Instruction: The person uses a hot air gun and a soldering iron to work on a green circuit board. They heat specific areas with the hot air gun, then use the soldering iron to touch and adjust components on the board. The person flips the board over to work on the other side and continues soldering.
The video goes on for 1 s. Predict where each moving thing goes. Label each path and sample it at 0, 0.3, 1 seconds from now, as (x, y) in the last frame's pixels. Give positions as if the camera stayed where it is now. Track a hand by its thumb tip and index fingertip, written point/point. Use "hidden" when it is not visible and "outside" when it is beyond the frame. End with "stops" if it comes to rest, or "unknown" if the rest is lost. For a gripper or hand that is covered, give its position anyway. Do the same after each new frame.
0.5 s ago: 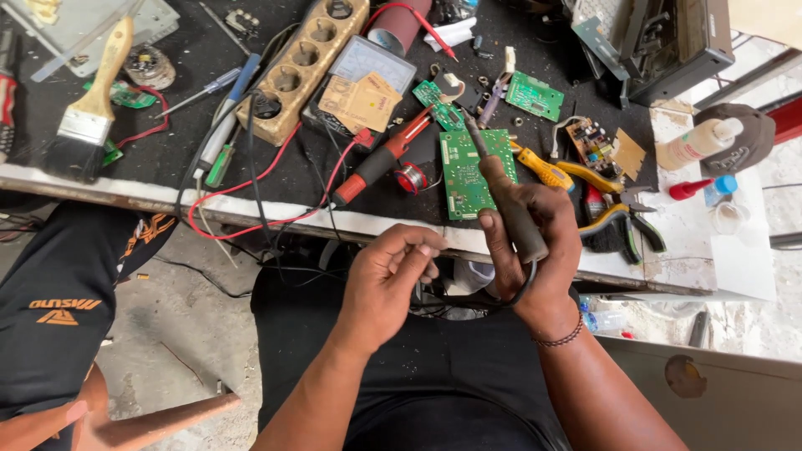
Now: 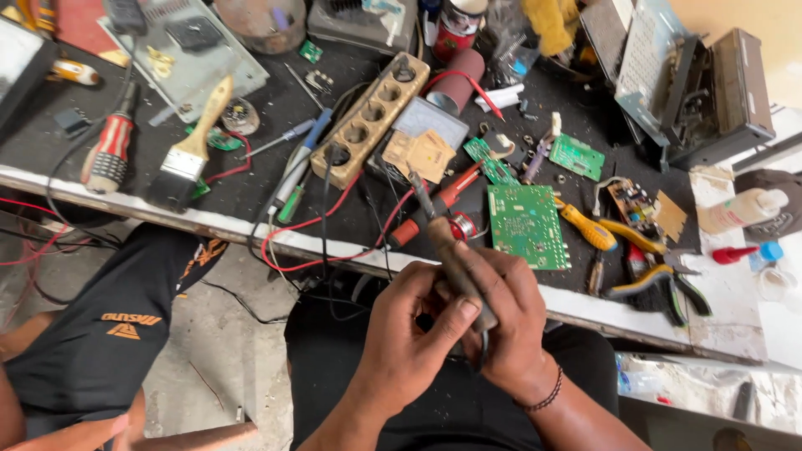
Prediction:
soldering iron with wooden handle: (452, 257) (412, 244) outside
left hand: (470, 303)/(461, 296) (420, 276)/(425, 285) outside
right hand: (465, 321)/(465, 249) (447, 316)/(454, 257) (527, 324)/(522, 302)

